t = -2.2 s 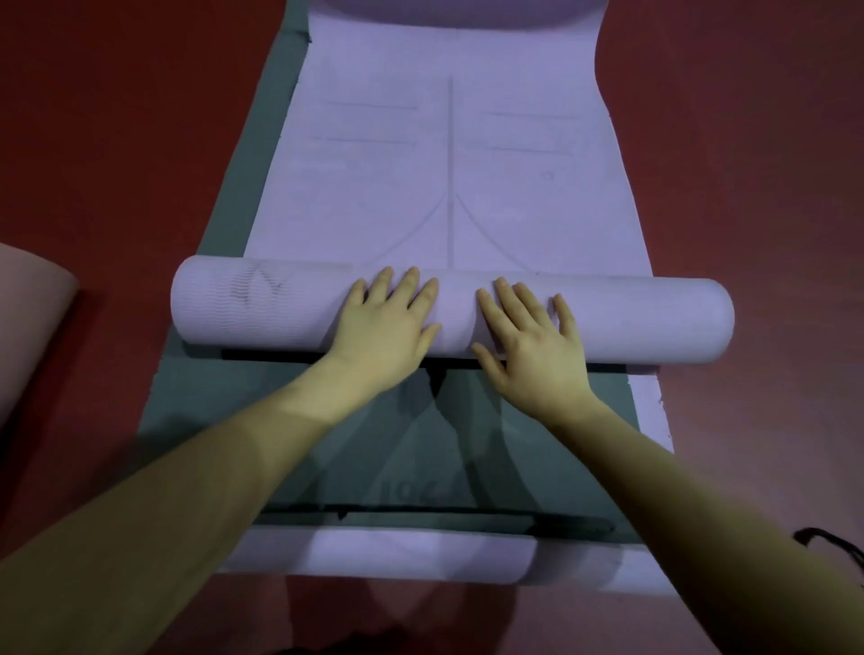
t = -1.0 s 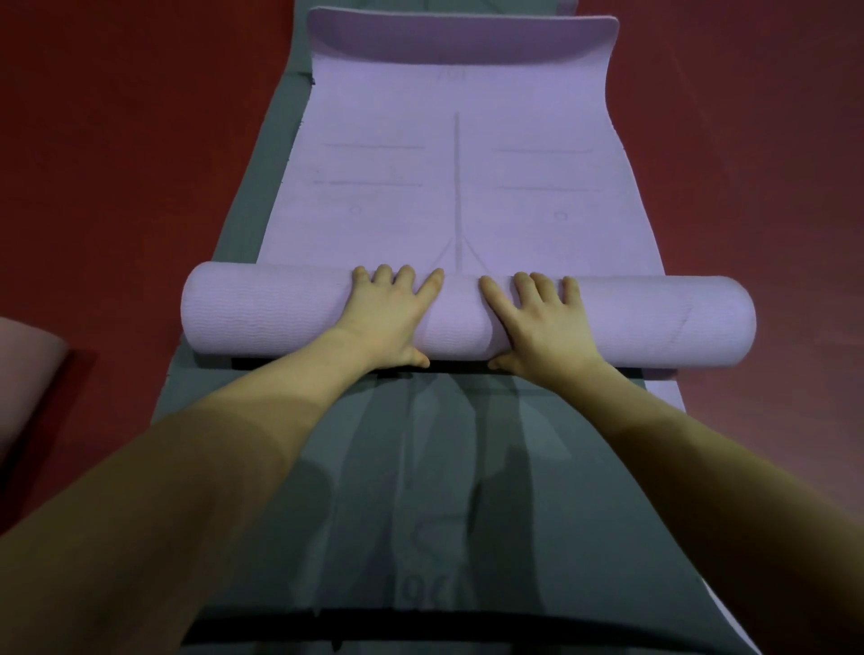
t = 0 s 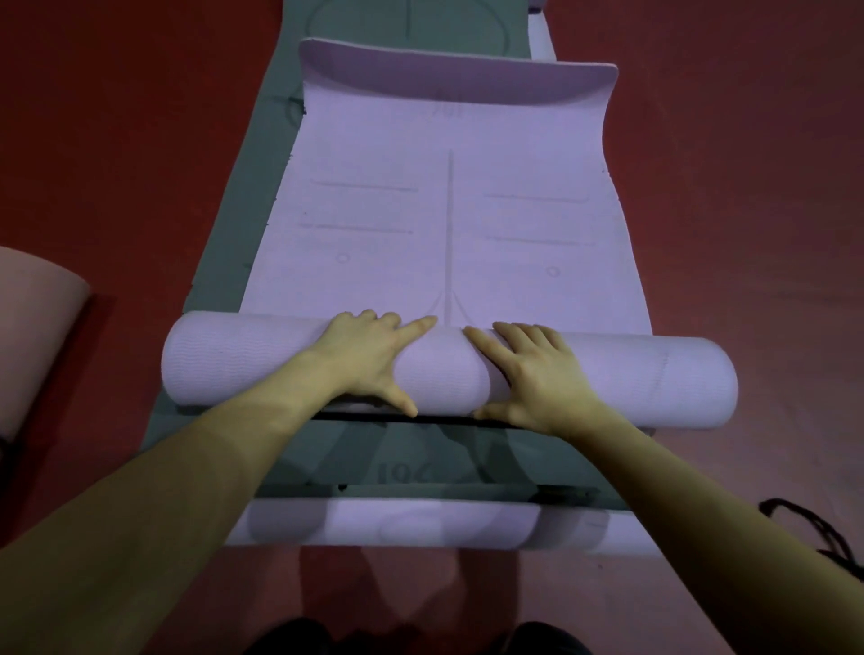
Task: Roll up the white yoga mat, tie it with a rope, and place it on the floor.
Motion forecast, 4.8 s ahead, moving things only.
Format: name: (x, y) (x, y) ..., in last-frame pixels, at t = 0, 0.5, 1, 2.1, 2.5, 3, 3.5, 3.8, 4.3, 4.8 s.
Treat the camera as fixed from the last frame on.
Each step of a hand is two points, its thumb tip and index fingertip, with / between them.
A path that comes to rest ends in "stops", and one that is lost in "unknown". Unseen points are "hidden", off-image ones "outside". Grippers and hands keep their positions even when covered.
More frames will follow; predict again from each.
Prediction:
pale lavender yoga mat: (450, 344) (452, 318) (451, 282) (452, 242) (455, 284) (453, 344) (452, 306) (451, 284) (455, 251) (457, 228)
left hand: (419, 406)/(431, 308) (428, 349)/(415, 301) (430, 333)/(419, 295) (422, 291)/(431, 207) (426, 341)/(435, 255) (423, 405)/(435, 308) (422, 347)/(411, 305) (435, 297)/(424, 251) (448, 277)/(437, 218) (428, 285)/(432, 183)
right hand: (474, 411)/(478, 332) (483, 341)/(489, 301) (473, 311)/(481, 278) (488, 317)/(491, 237) (502, 361)/(501, 282) (497, 419)/(499, 333) (474, 329)/(482, 292) (484, 332)/(485, 297) (479, 301)/(491, 253) (467, 287)/(480, 189)

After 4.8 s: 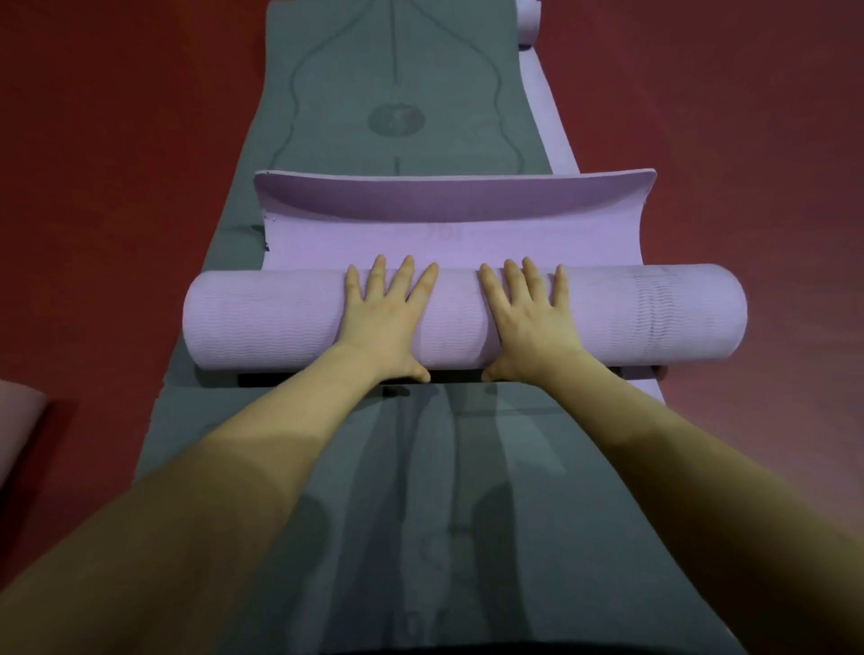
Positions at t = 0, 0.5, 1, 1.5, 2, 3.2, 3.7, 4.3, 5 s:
pale lavender yoga mat: (462, 305) (461, 329) (470, 459) (467, 460) (464, 416) (460, 350) (467, 481) (471, 452) (449, 398)
left hand: (432, 372)/(429, 257) (432, 393)/(431, 298) (417, 569)/(412, 438) (436, 524)/(446, 394) (442, 449)/(436, 369) (430, 408)/(431, 297) (434, 546)/(440, 403) (443, 481)/(448, 384) (518, 467)/(530, 333)
right hand: (478, 370)/(486, 260) (509, 406)/(497, 310) (533, 554)/(521, 433) (516, 511)/(504, 443) (506, 469)/(501, 418) (500, 418)/(493, 322) (521, 558)/(511, 434) (525, 499)/(540, 421) (588, 478)/(594, 353)

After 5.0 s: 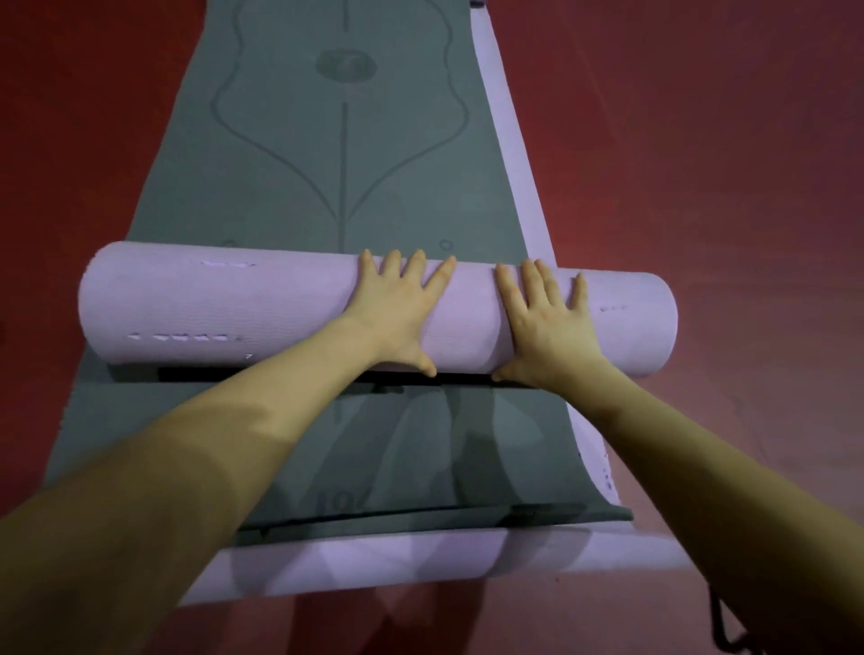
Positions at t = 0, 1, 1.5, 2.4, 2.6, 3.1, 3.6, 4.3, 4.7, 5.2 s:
pale lavender yoga mat: (378, 311) (410, 377) (438, 382) (442, 359) (444, 335) hidden hidden hidden hidden hidden
black rope loop: (726, 632) (726, 632) (769, 552) (758, 481) outside hidden hidden hidden hidden hidden
left hand: (438, 369)/(450, 251) (595, 386)/(597, 324) (681, 423)/(682, 344) (648, 421)/(710, 298) (682, 397)/(765, 210) unknown
right hand: (499, 382)/(507, 273) (646, 419)/(664, 378) (694, 532)/(704, 521) (799, 416)/(736, 401) outside/(788, 351) unknown

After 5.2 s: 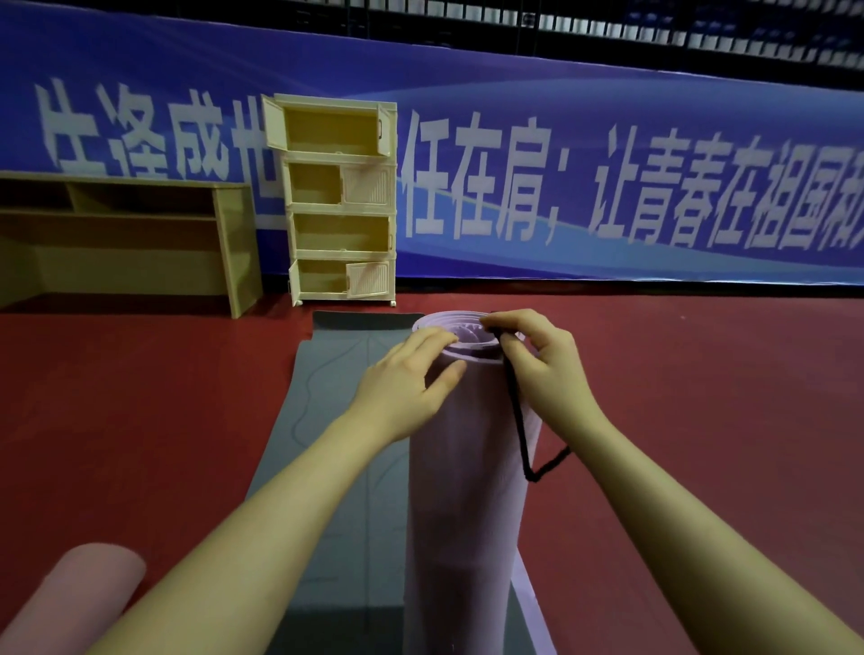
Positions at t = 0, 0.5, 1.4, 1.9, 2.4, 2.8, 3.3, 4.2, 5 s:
pale lavender yoga mat: (466, 493) (459, 483) (460, 492) (467, 490) (468, 482) (467, 475) stops
black rope loop: (522, 425) (483, 388) (483, 416) (502, 426) (496, 393) (500, 398) (489, 375) (481, 490) (464, 470)
left hand: (461, 361)/(458, 337) (465, 356)/(451, 342) (483, 383)/(447, 337) (430, 339)/(437, 334) (393, 316)/(405, 328) (400, 305)/(412, 320) (382, 332)/(394, 334) (392, 445)/(401, 455) (397, 445)/(417, 460)
right hand: (505, 334)/(480, 319) (481, 323)/(464, 301) (516, 330)/(506, 312) (536, 351)/(532, 343) (545, 333)/(544, 339) (549, 319)/(544, 332) (547, 352)/(534, 358) (538, 462)/(544, 471) (527, 461)/(505, 474)

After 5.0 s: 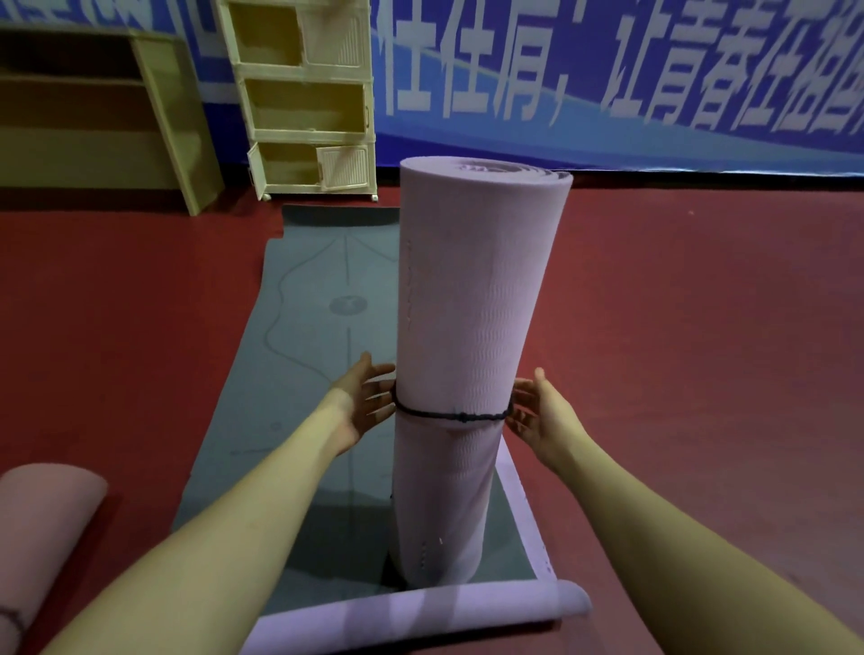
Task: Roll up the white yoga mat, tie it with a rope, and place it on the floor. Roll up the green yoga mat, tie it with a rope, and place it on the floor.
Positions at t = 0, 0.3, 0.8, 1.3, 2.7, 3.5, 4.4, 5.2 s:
pale lavender yoga mat: (456, 385) (452, 371) (450, 334) (430, 316) outside outside (38, 637) (38, 637)
black rope loop: (456, 416) (456, 416) (459, 322) (458, 269) (64, 576) outside (57, 584) (57, 584)
green yoga mat: (337, 344) (337, 344) (337, 344) (337, 344) (337, 344) (337, 344) (337, 344) (298, 430)
left hand: (371, 355)/(397, 372) (435, 371)/(404, 354) (462, 370)/(393, 302) (440, 331)/(367, 227) (76, 607)/(22, 585) outside (116, 502)/(100, 469) (344, 599)/(333, 546)
right hand: (531, 370)/(504, 386) (528, 365)/(495, 367) (513, 323)/(489, 320) (465, 290)/(499, 245) (111, 581)/(109, 559) outside (201, 515)/(207, 494) (359, 601)/(367, 551)

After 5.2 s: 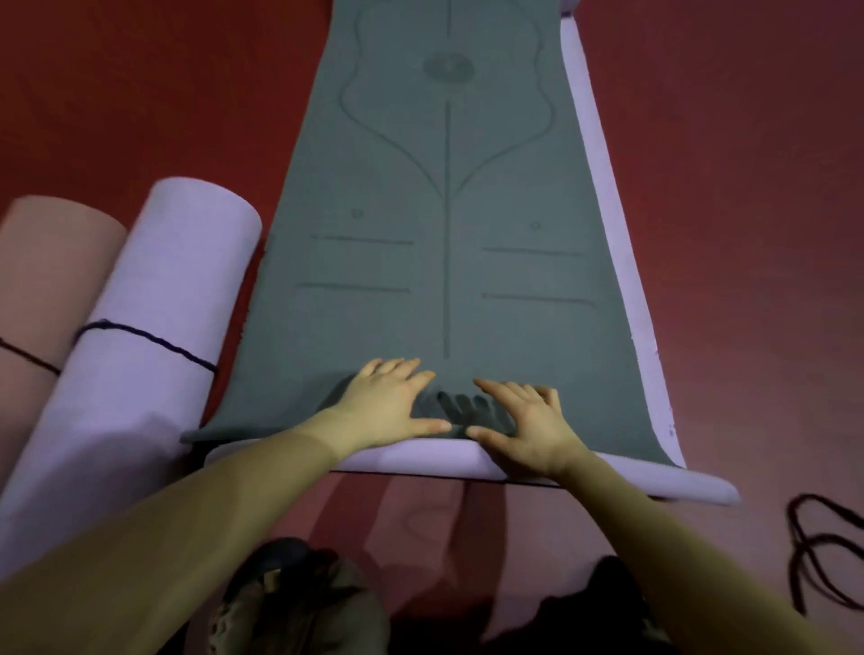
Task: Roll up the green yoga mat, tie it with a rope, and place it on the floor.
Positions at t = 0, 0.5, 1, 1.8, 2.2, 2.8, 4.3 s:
green yoga mat: (447, 189) (445, 212) (444, 234) (444, 243) (451, 247) stops
left hand: (449, 419)/(434, 360) (442, 379)/(418, 352) (421, 416)/(427, 362) (397, 385)/(387, 351) (404, 409)/(391, 381) (390, 437)/(382, 402) (393, 397)/(379, 385)
right hand: (472, 428)/(473, 374) (470, 423)/(463, 371) (478, 388)/(491, 360) (486, 375)/(503, 344) (510, 401)/(515, 374) (518, 422)/(524, 395) (507, 376)/(517, 358)

